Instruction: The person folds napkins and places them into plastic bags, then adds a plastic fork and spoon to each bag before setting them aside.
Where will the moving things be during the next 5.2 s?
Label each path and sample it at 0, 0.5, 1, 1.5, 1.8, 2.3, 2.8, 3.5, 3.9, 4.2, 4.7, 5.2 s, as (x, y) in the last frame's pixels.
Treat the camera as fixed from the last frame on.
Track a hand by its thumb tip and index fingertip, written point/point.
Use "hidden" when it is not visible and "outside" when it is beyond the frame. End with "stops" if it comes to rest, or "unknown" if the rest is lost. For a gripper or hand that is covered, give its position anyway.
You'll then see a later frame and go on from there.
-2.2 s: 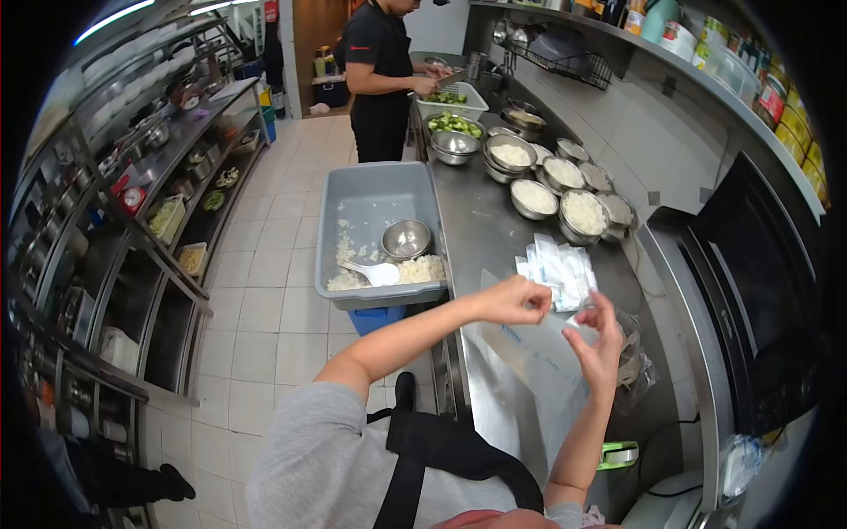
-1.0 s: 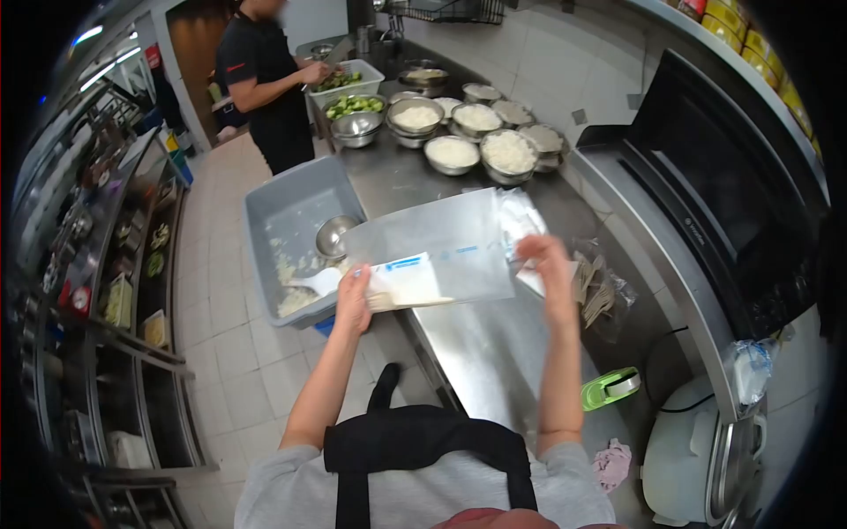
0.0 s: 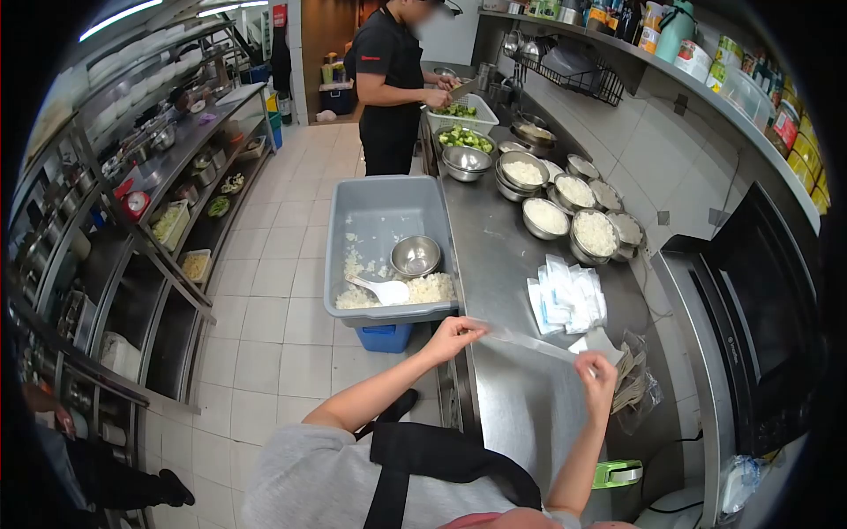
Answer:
clear plastic bag with napkin and cutlery: (527, 352) (516, 400) (510, 393) (514, 396) (512, 391) (523, 394) (520, 416) (543, 389) (536, 399) (520, 393) (512, 404) (511, 414)
left hand: (481, 330)/(485, 331) (474, 381)/(473, 379) (475, 377)/(474, 377) (482, 371)/(477, 374) (486, 371)/(483, 354) (506, 393)/(528, 380) (496, 399)/(502, 398) (517, 404)/(525, 398) (525, 400)/(533, 390) (494, 417)/(492, 415) (493, 393)/(491, 414) (515, 408)/(515, 416)
right hand: (576, 361)/(577, 361) (555, 416)/(557, 417) (549, 416)/(551, 418) (557, 406)/(556, 415) (559, 405)/(558, 414) (560, 406)/(559, 414) (527, 402)/(528, 399) (566, 381)/(563, 385) (544, 406)/(548, 403) (516, 426)/(518, 433) (525, 416)/(520, 424) (595, 473)/(621, 481)

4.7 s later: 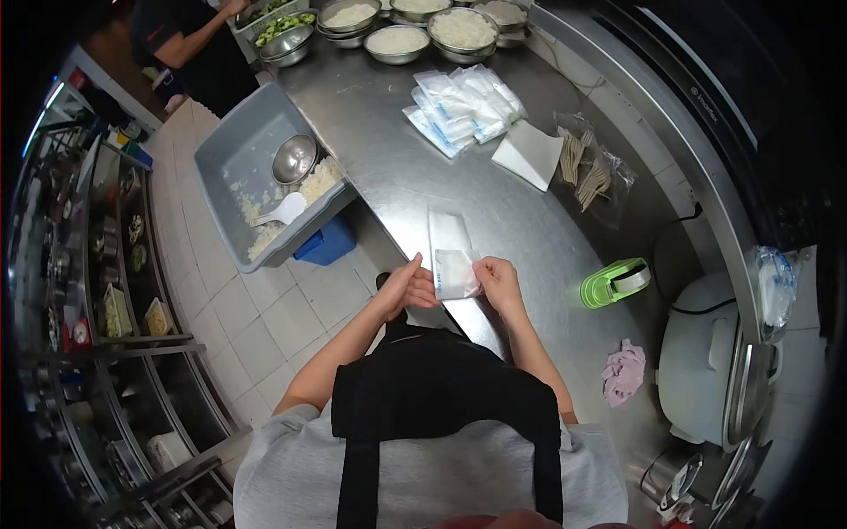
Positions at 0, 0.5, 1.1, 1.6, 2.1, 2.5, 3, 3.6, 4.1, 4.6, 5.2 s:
clear plastic bag with napkin and cutlery: (453, 254) (459, 268) (454, 270) (450, 268) (453, 266) (439, 247) (401, 255) (353, 210) (479, 96) (465, 83) (458, 77)
green tape dispenser: (614, 283) (614, 283) (625, 263) stops
left hand: (421, 254)/(436, 277) (454, 260)/(464, 265) (451, 263)/(459, 263) (444, 263)/(453, 262) (446, 263)/(456, 263) (434, 240)/(445, 242) (387, 242)/(412, 241) (340, 203)/(359, 203) (341, 159)/(350, 154) (437, 58)/(435, 57) (398, 78)/(403, 69)
right hand: (476, 260)/(476, 271) (592, 295)/(628, 296) (618, 280)/(641, 275) (639, 280)/(638, 275) (626, 291)/(621, 292) (622, 303)/(622, 302) (417, 246)/(432, 194) (388, 233)/(384, 242) (506, 97)/(515, 103) (487, 123)/(508, 125) (495, 127)/(518, 123)

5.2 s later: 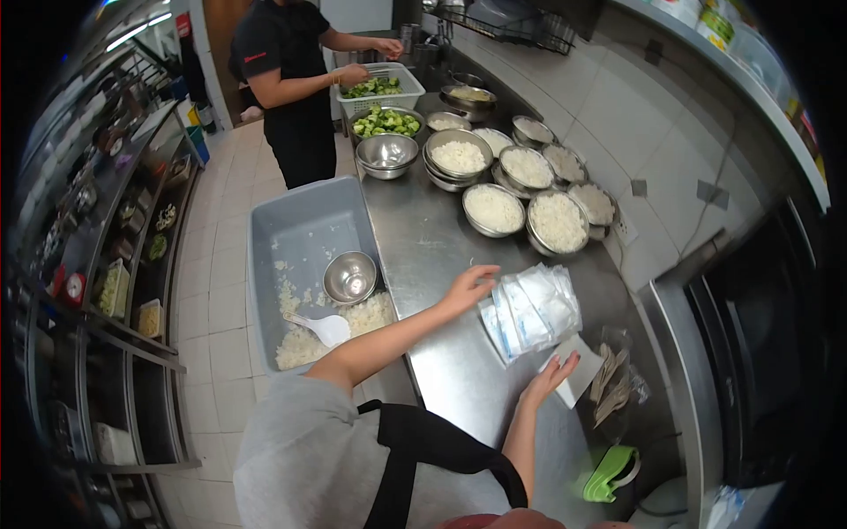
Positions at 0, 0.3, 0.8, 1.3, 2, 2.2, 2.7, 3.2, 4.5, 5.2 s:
blue-printed pack of plastic bags: (727, 507) (727, 507) (727, 507) (727, 507) (727, 507) (727, 507) (727, 507) (726, 508) (722, 517) outside
left hand: (493, 279)/(498, 265) (415, 341)/(420, 332) (454, 441)/(466, 430) (444, 451)/(452, 439) (390, 412)/(397, 398) (420, 405)/(428, 391) (445, 424)/(458, 410) (529, 521)/(546, 506) outside (708, 528)/(719, 523)
right hand: (556, 353)/(575, 349) (556, 418)/(563, 410) outside outside (566, 387)/(566, 386) (443, 408)/(452, 411) (708, 516)/(709, 514) (715, 527)/(720, 528) (724, 523)/(724, 522) outside

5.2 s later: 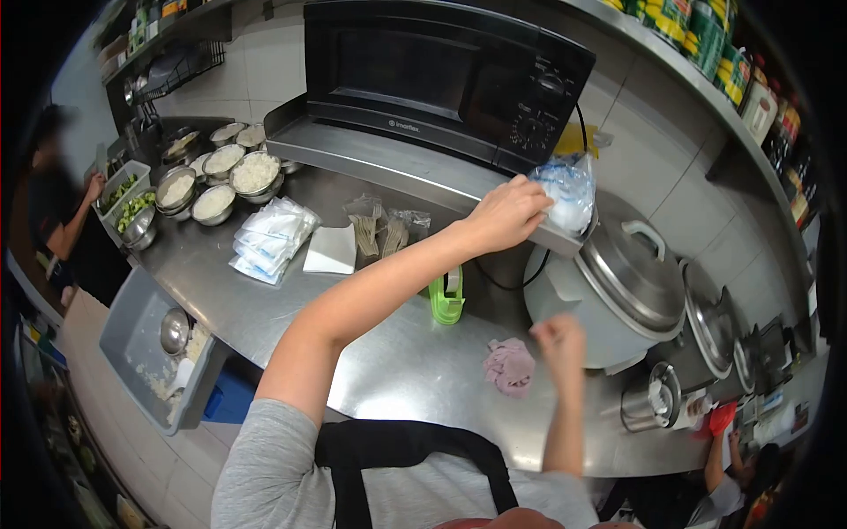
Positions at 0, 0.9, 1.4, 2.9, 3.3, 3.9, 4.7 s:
blue-printed pack of plastic bags: (566, 193) (550, 185) (559, 187) (570, 203) (566, 186) (557, 198) (557, 198)
clear plastic bag: hidden hidden hidden hidden (587, 280) (290, 388) (173, 320)
left hand: (541, 211)/(548, 197) (515, 199)/(525, 189) (540, 196)/(546, 181) (555, 192)/(554, 189) (552, 207)/(552, 203) (327, 346)/(330, 347) (210, 317)/(216, 324)
right hand: (536, 328)/(543, 326) (553, 194)/(558, 193) (562, 193)/(567, 197) (592, 192)/(594, 189) (678, 330)/(671, 336) (330, 313)/(332, 306) (236, 305)/(232, 310)

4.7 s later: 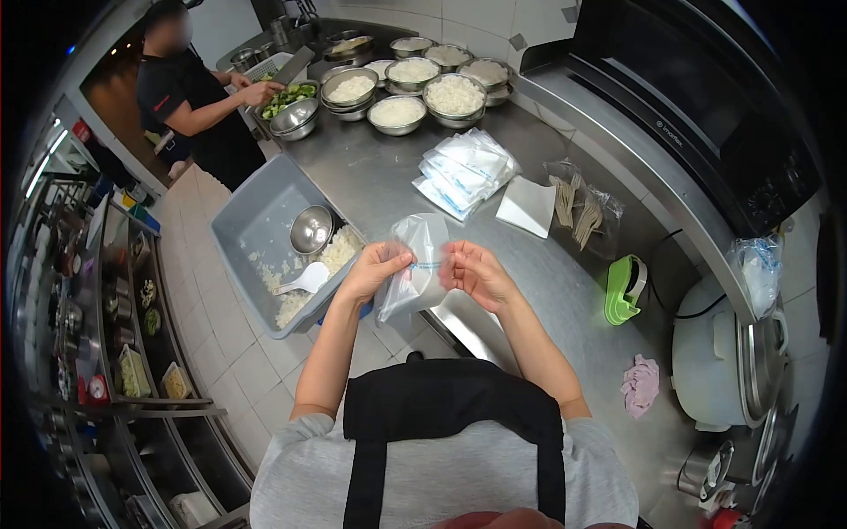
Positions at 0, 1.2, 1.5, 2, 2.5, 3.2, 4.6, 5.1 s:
clear plastic bag: (413, 268) (501, 235) (498, 234) (498, 256) (470, 246) stops
white paper napkin: hidden hidden hidden (530, 199) (527, 201) (489, 258) (476, 306) (478, 310)
left hand: (411, 250)/(412, 258) (484, 220)/(493, 215) (444, 255)/(472, 239) (473, 292)/(498, 286) (455, 267)/(465, 261) (464, 248)/(491, 256) (468, 294)/(472, 290) (450, 282)/(457, 285)
right hand: (456, 250)/(445, 252) (524, 242)/(529, 235) (517, 265)/(521, 254) (535, 230)/(539, 227) (536, 222)/(537, 222) (511, 278)/(513, 277) (508, 304)/(509, 305) (489, 322)/(491, 310)

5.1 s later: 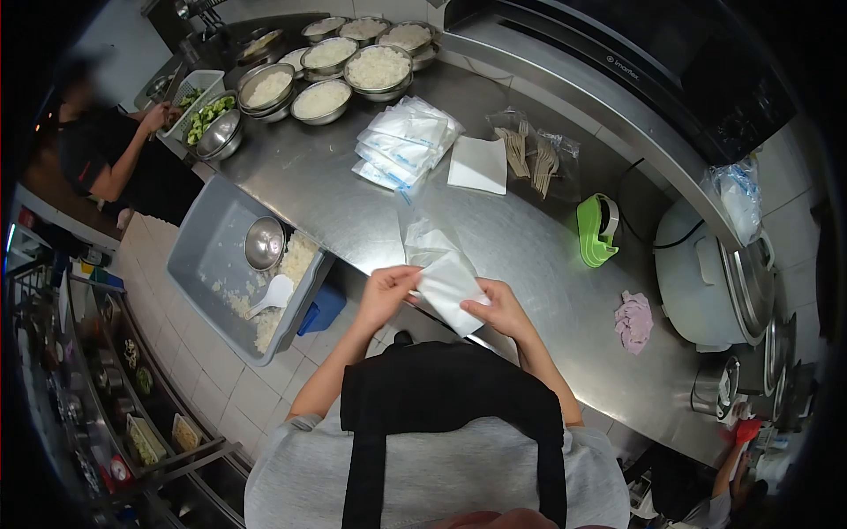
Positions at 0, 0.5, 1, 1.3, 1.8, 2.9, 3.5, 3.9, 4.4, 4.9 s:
clear plastic bag: (429, 241) (431, 239) (470, 218) (457, 228) (490, 266) (433, 253) (432, 254) (425, 238) stops
white paper napkin: (453, 292) (540, 270) (572, 301) (548, 289) (498, 287) (420, 254) (418, 255) (409, 239) stops
left hand: (416, 270)/(424, 270) (437, 256)/(454, 244) (448, 242)/(480, 230) (453, 258)/(478, 240) (480, 290)/(513, 264) (449, 315)/(478, 296) (410, 260)/(403, 237) (401, 241)/(403, 217) (405, 242)/(403, 216) (395, 234)/(397, 206)
right hand: (467, 300)/(466, 286) (548, 287)/(558, 256) (575, 316)/(577, 292) (548, 310)/(549, 282) (508, 297)/(496, 268) (426, 251)/(433, 237) (435, 259)/(438, 243) (427, 243)/(427, 228) stops

